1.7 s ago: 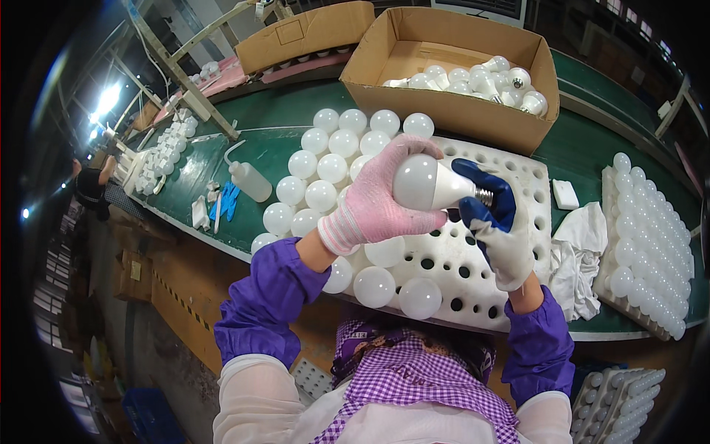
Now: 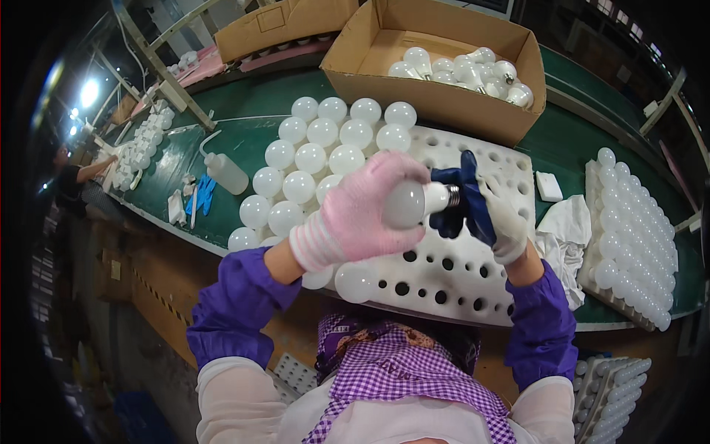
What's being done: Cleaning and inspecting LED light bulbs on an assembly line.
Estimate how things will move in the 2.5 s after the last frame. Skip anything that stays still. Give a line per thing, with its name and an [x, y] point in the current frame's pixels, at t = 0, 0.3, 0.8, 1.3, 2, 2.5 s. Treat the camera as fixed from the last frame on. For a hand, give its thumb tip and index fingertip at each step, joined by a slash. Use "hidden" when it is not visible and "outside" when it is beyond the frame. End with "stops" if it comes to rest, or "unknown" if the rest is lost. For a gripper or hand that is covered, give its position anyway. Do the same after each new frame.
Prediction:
white LED bulb: [417, 202] [393, 197] [379, 197] [365, 191] [373, 182] [372, 194]
left hand: [414, 245]/[427, 200] [402, 228]/[397, 174] [390, 232]/[388, 173] [350, 165]/[370, 155] [360, 203]/[375, 144] [358, 206]/[377, 156]
right hand: [453, 174]/[431, 174] [430, 199]/[422, 185] [411, 207]/[415, 181] [383, 204]/[402, 183] [409, 188]/[412, 173] [390, 224]/[412, 194]

